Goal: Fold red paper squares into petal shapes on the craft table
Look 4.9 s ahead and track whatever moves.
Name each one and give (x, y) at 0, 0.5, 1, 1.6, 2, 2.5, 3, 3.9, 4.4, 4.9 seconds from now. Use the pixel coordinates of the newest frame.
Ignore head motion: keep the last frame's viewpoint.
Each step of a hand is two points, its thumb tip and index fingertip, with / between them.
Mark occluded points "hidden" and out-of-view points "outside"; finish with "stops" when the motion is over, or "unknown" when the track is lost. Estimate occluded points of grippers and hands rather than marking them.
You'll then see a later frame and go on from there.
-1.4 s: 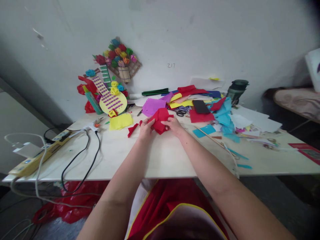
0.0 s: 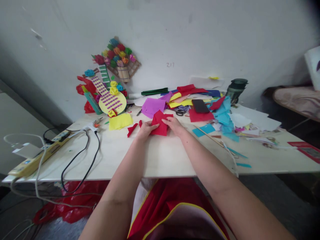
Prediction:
creased red paper square: (159, 124) (159, 125) (159, 125) (161, 131) (160, 128) (161, 130) stops
left hand: (160, 124)/(160, 124) (156, 120)/(158, 122) (154, 120)/(153, 123) (158, 123)/(156, 126) (157, 122)/(154, 125) (157, 124)/(155, 125) (158, 123)/(157, 126) (158, 122)/(160, 123) (160, 123)/(158, 126) (161, 123)/(159, 126)
right hand: (161, 120)/(162, 122) (161, 121)/(163, 123) (161, 121)/(164, 123) (163, 124)/(162, 116) (164, 120)/(165, 115) (164, 123)/(161, 120) (165, 123)/(162, 122) (164, 123)/(160, 120) (164, 122)/(160, 120) (162, 121)/(164, 124)

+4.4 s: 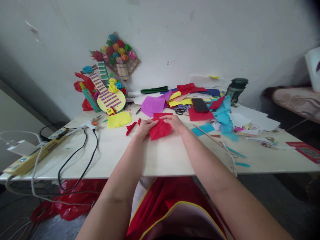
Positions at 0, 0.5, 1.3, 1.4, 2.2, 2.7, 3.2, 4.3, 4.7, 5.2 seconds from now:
creased red paper square: (160, 130) (161, 131) (161, 130) (160, 131) (161, 131) (162, 132) (161, 132) (158, 122) stops
right hand: (164, 121)/(160, 119) (161, 120)/(163, 123) (162, 119)/(163, 122) (162, 119)/(163, 122) (162, 119)/(164, 122) (161, 122)/(161, 123) (160, 122)/(163, 124) (159, 122)/(163, 123) (161, 120)/(164, 123) (163, 120)/(163, 120)

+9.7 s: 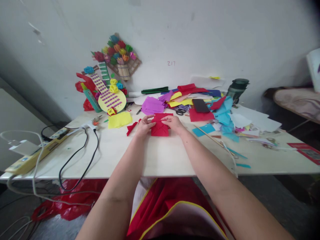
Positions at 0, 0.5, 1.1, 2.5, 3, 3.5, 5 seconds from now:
left hand: (157, 123)/(155, 116) (158, 122)/(157, 121) (154, 121)/(156, 119) (154, 121)/(155, 123) (158, 120)/(159, 121) (153, 119)/(158, 121) (158, 124)/(159, 124)

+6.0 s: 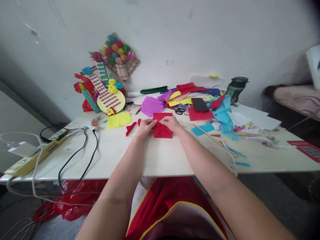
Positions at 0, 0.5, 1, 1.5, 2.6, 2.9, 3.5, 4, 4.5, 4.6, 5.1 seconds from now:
creased red paper square: (162, 130) (162, 131) (160, 130) (159, 130) (159, 126) (158, 124) (157, 122) (158, 122) stops
left hand: (159, 121)/(158, 124) (158, 121)/(155, 124) (157, 121)/(154, 125) (157, 121)/(155, 124) (156, 120)/(156, 123) (156, 121)/(155, 121) (154, 120)/(151, 115) (155, 122)/(153, 112) (156, 123)/(155, 113) (156, 123)/(155, 113) (157, 124)/(157, 118)
right hand: (159, 122)/(160, 123) (159, 122)/(159, 123) (159, 119)/(163, 123) (159, 120)/(162, 123) (162, 117)/(166, 121) (163, 114)/(164, 120) (160, 120)/(164, 120) (160, 121)/(163, 120) (161, 119)/(163, 118) (161, 119)/(163, 117) (161, 119)/(161, 114)

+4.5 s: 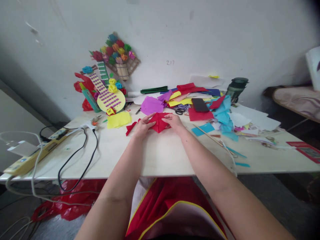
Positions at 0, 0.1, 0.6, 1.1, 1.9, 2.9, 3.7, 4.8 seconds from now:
left hand: (156, 123)/(155, 113) (156, 123)/(155, 113) (157, 124)/(158, 118) (157, 124)/(157, 120) (154, 122)/(154, 119) (152, 121)/(156, 119) (156, 122)/(157, 121) (157, 122)/(152, 111)
right hand: (162, 119)/(163, 118) (162, 119)/(163, 117) (161, 119)/(162, 114) (160, 122)/(159, 114) (164, 124)/(156, 120) (157, 124)/(158, 125) (158, 122)/(158, 123) (159, 121)/(162, 122)

